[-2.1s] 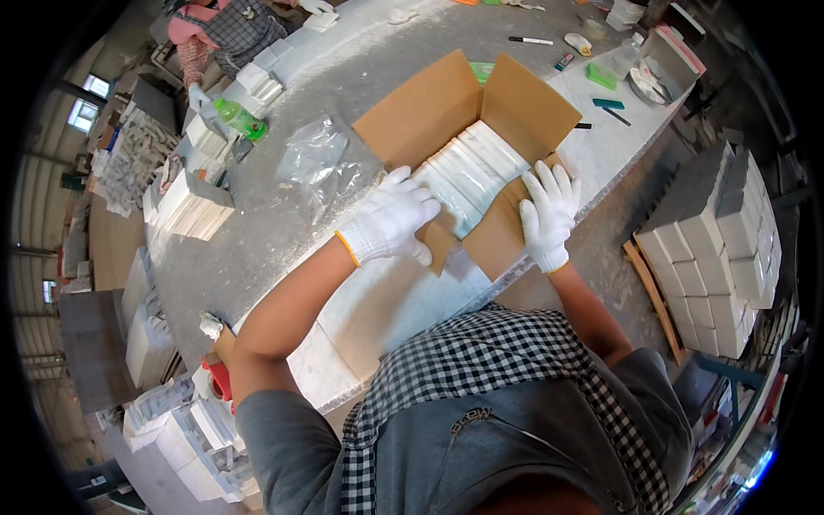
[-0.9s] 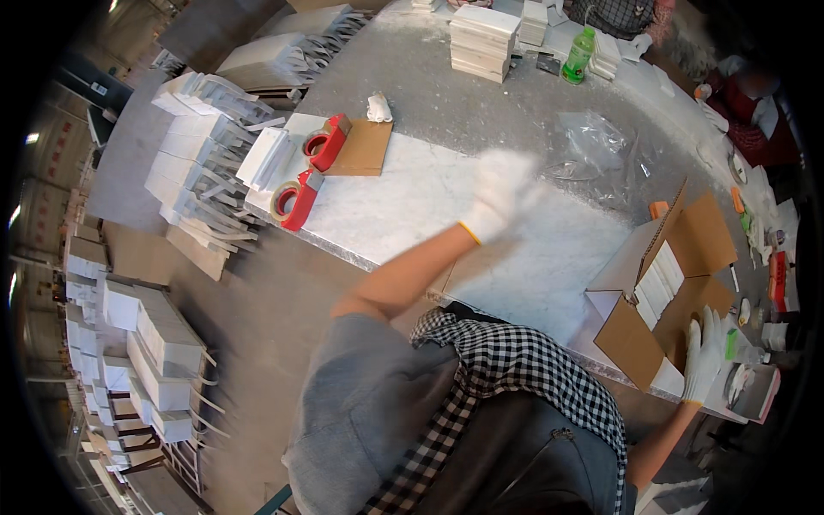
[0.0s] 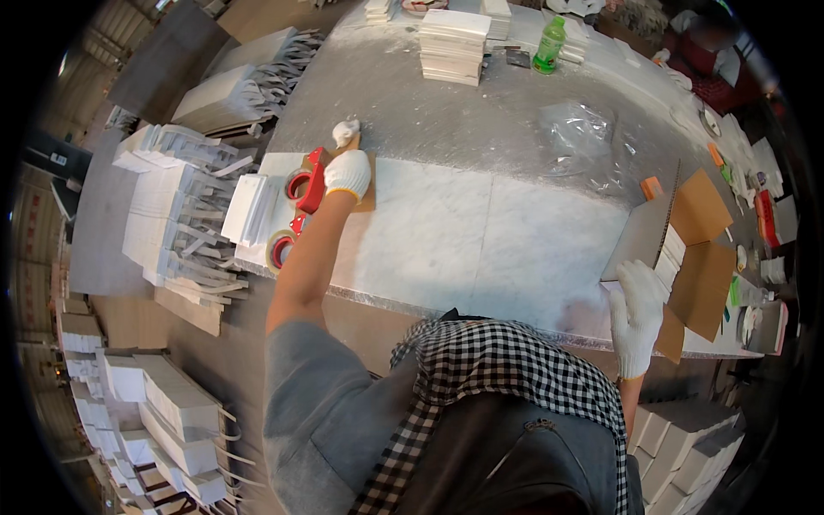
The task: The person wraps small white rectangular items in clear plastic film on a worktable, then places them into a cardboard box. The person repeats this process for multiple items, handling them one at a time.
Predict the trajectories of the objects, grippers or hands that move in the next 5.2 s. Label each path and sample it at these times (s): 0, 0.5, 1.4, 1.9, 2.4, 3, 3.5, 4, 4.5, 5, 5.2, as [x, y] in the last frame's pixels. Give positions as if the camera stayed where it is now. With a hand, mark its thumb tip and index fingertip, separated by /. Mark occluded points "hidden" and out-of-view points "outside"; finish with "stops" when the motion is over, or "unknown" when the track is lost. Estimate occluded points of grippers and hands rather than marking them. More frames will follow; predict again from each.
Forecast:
white and brown cardboard sheet: [354, 174] [470, 137] [687, 263] [659, 256] [664, 260] stops
clear plastic film strip: hidden hidden hidden hidden hidden [606, 158] [590, 199] [566, 261] [477, 313] [508, 324] [513, 313]
left hand: [359, 165]/[355, 168] [397, 109]/[402, 107] [549, 217]/[549, 218] [540, 242]/[541, 242] [568, 275]/[557, 274] [596, 202]/[599, 177] [582, 191]/[578, 199] [507, 299]/[509, 308] [510, 287]/[518, 278] [525, 316]/[534, 286] [527, 322]/[538, 287]
right hand: [617, 295]/[622, 272] [590, 275]/[606, 240] [705, 280]/[704, 282] [670, 287]/[669, 287] [658, 282]/[663, 277] [571, 318]/[559, 300] [570, 279]/[588, 258] [534, 281]/[525, 273] [474, 335]/[469, 331] [499, 391]/[502, 390] [506, 372]/[509, 377]

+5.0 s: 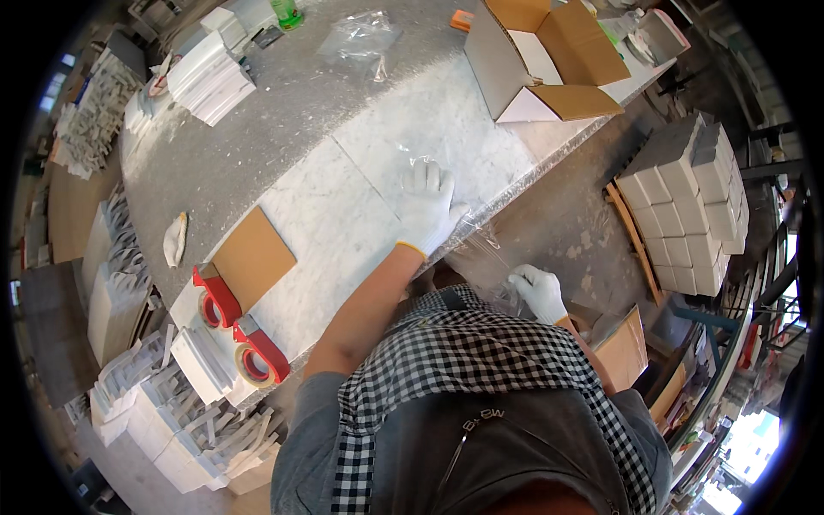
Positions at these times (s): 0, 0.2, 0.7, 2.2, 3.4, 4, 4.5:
clear plastic film strip: [461, 225] [456, 214] [452, 190] [393, 164] [387, 158] [386, 159] [406, 173]
small white rectangular tile: [196, 64] [196, 64] [196, 64] [196, 64] [200, 57] [192, 60] [367, 141]
left hand: [466, 206]/[449, 178] [473, 209]/[452, 175] [475, 226]/[458, 192] [451, 222]/[436, 187] [206, 78]/[192, 43] [202, 73]/[187, 41] [381, 159]/[350, 134]
right hand: [512, 278]/[513, 274] [501, 258]/[507, 259] [465, 150]/[470, 129] [354, 109]/[354, 107] stops

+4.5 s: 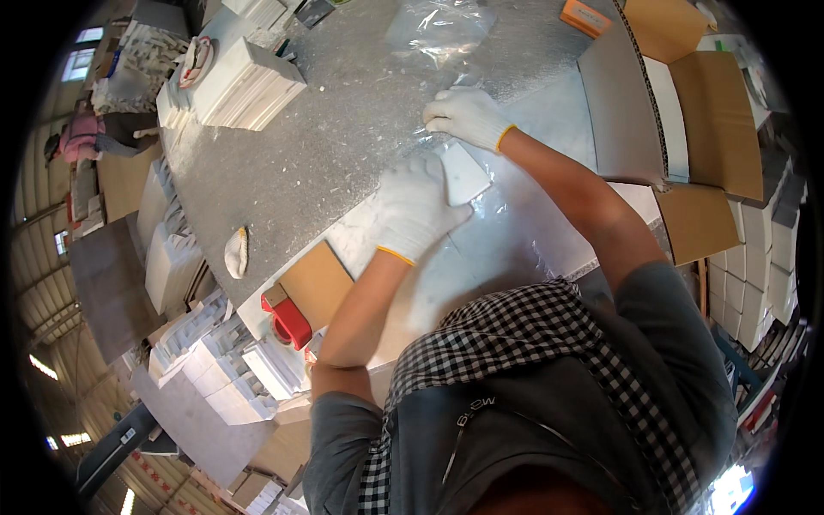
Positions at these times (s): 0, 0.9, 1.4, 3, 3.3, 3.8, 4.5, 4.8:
clear plastic film strip: [489, 212] [486, 214] [478, 225] [471, 212] [469, 214] [473, 216] [492, 229] [485, 237]
small white rectangular tile: [219, 77] [219, 77] [219, 77] [232, 76] [237, 73] [293, 109] [455, 184] [443, 190]
left hand: [463, 205]/[428, 168] [479, 211]/[443, 163] [409, 209]/[341, 180] [242, 101]/[223, 53] [244, 101]/[229, 62] [318, 137]/[275, 113] [472, 211]/[432, 167] [461, 201]/[432, 161]
right hand: [433, 125]/[434, 123] [431, 124]/[432, 121] [464, 162]/[464, 156] [513, 202]/[500, 197] [509, 204]/[498, 199] [511, 204]/[497, 200] [531, 229]/[533, 206] [522, 242]/[533, 230]

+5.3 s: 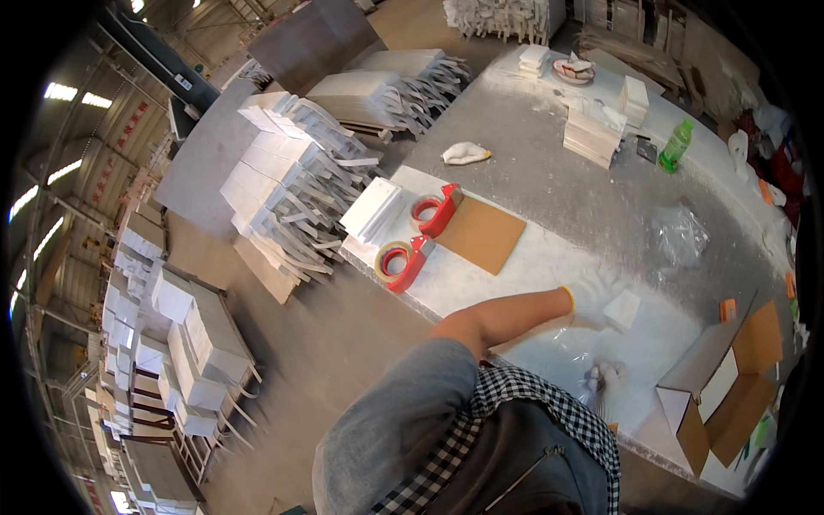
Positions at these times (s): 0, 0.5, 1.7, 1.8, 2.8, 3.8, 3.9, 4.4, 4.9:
clear plastic film strip: [577, 345] [586, 354] [603, 301] [602, 300] [611, 278] [610, 283] [612, 284] [619, 259] [630, 263]
small white rectangular tile: [597, 115] hidden hidden hidden [601, 114] [622, 214] [618, 260] [617, 299] [615, 298]
left hand: [608, 320]/[624, 277] [556, 308]/[574, 272] [604, 269]/[598, 271] [605, 269]/[598, 271] [602, 161]/[607, 128] [609, 235]/[612, 205] [603, 277]/[611, 244] [600, 324]/[614, 285] [609, 274]/[597, 227]
right hand: [602, 365]/[599, 365] [609, 365]/[599, 355] [632, 282]/[647, 274] [629, 282]/[645, 272] [626, 284]/[633, 274] [629, 281]/[636, 269] [629, 282]/[633, 271] [624, 275]/[628, 257] [643, 233]/[651, 215]

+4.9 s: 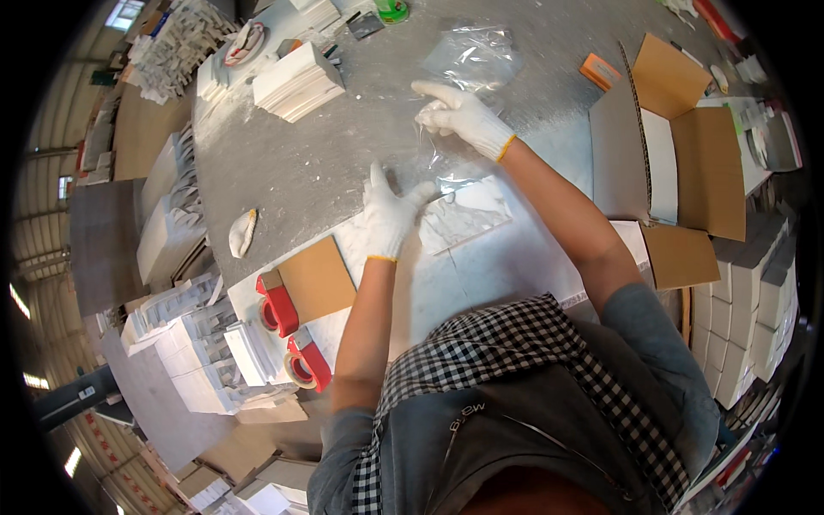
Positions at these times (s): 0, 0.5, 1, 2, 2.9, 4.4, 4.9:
clear plastic film strip: [444, 157] [438, 156] [475, 250] [478, 237] [477, 245] [491, 250] [442, 175]
small white rectangular tile: [283, 72] [283, 72] [283, 72] [283, 72] [297, 80] [459, 215] [459, 215]
left hand: [436, 190]/[383, 161] [416, 175]/[415, 159] [468, 302]/[464, 298] [386, 194]/[375, 182] [311, 107]/[288, 73] [431, 273]/[418, 208] [417, 179]/[414, 180]
right hand: [425, 120]/[416, 88] [466, 135]/[440, 66] [515, 301]/[492, 281] [488, 308]/[476, 299] [482, 304]/[474, 300] [483, 256]/[458, 236] [425, 131]/[411, 106]

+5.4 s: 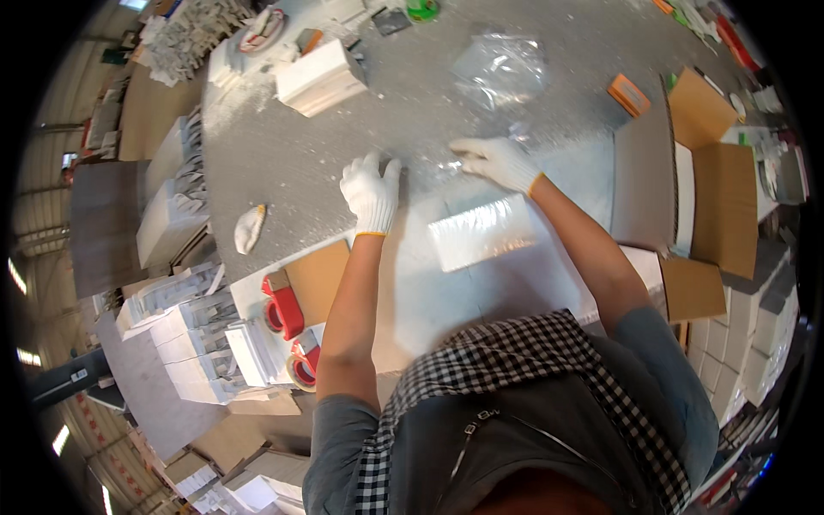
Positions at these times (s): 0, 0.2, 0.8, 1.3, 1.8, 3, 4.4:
clear plastic film strip: [466, 200] [469, 198] [471, 208] [475, 207] [462, 165] [475, 226] [483, 222]
small white rectangular tile: [310, 68] [310, 68] [316, 67] [444, 185] [490, 226] [474, 228] [485, 215]
left hand: [399, 163]/[385, 155] [348, 106]/[325, 79] [316, 93]/[305, 60] [446, 217]/[420, 164] [489, 255]/[467, 197] [445, 253]/[443, 244] [462, 252]/[454, 203]
right hand: [466, 166]/[455, 145] [467, 171]/[456, 150] [467, 168]/[456, 152] [464, 158]/[453, 138] [462, 143]/[450, 123] [512, 234]/[493, 209] [514, 253]/[507, 239]

